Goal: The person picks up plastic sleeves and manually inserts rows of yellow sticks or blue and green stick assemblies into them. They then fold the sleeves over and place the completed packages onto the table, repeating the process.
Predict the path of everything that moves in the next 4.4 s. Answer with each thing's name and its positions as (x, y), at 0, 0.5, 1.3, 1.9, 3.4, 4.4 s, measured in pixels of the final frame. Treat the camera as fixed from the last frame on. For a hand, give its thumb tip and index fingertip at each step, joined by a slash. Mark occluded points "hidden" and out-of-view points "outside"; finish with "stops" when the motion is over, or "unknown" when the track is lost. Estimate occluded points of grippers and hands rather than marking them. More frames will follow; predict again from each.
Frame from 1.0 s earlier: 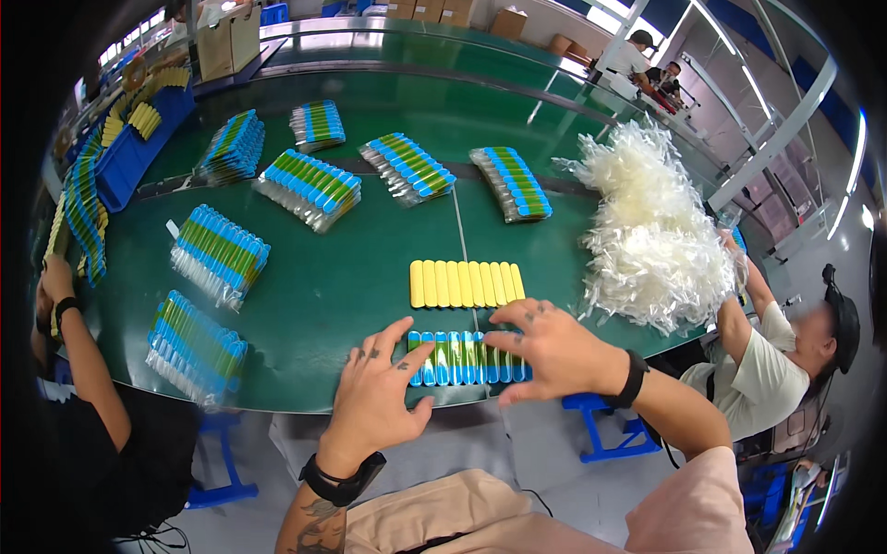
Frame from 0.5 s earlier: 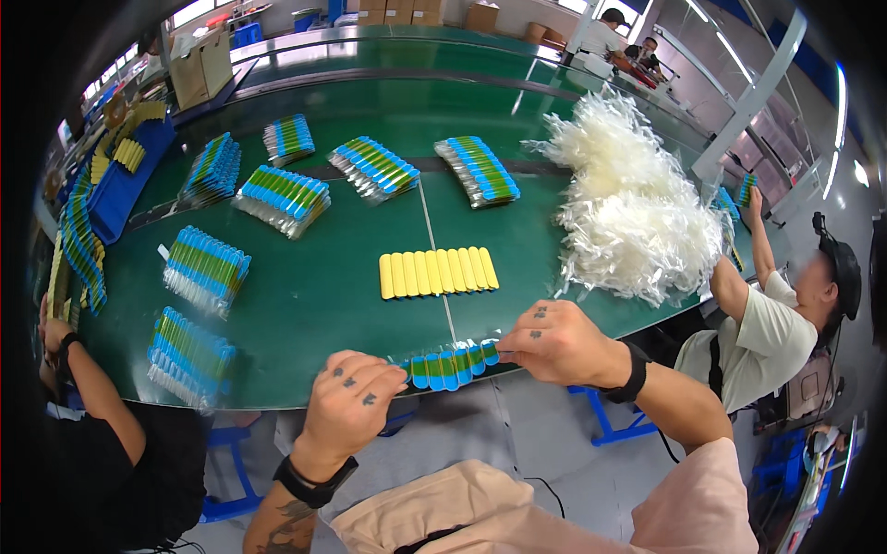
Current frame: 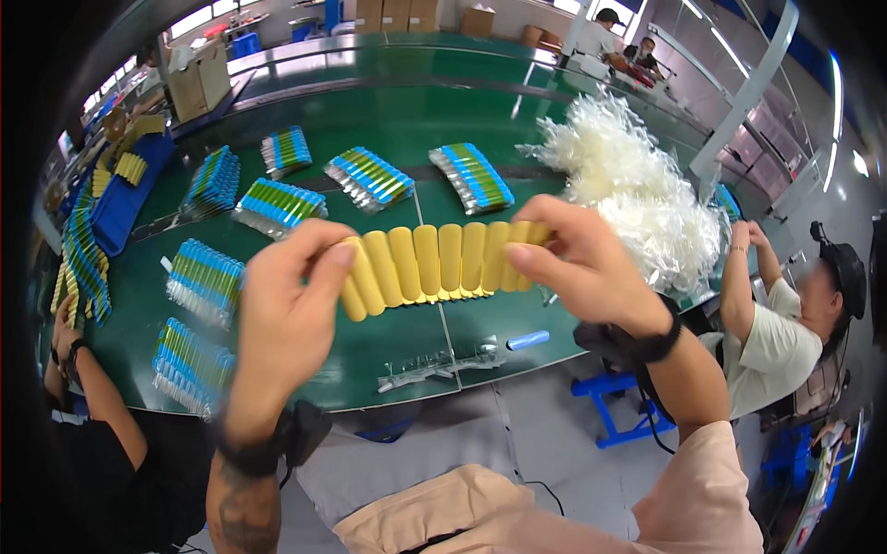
row of sticks, blue-green with yellow back: (439, 259) (434, 282) stops
clear plastic sleeve film: (441, 366) (441, 366) (391, 382) (743, 126) hidden hidden
left hand: (352, 250)/(356, 248) (391, 319)/(377, 257) (358, 347)/(359, 335) (371, 369)/(367, 352) (240, 411)/(197, 386) (274, 413)/(236, 387)
right hand: (505, 263)/(510, 248) (470, 306)/(466, 250) (392, 380)/(403, 367) (750, 103)/(747, 114) (250, 360)/(254, 342) (192, 359)/(196, 348)

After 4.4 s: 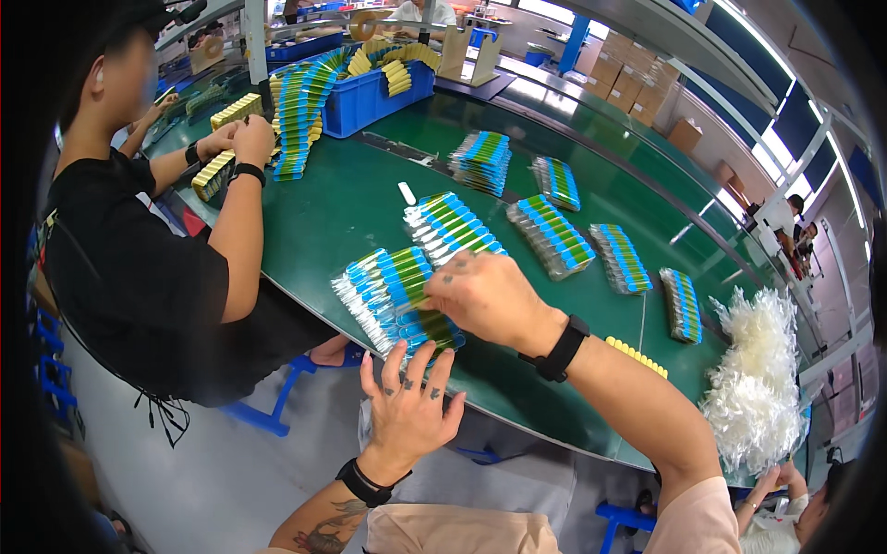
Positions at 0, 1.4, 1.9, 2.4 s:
sleeved row of sticks, blue-green with yellow back: (399, 301) (563, 406) (609, 504) (602, 477)
left hand: (458, 395)/(447, 353) (503, 433)/(518, 428) (554, 505)/(575, 497) (558, 473)/(576, 466)
right hand: (431, 304)/(444, 298) (610, 387)/(592, 375) (639, 511)/(635, 496) (632, 489)/(630, 476)

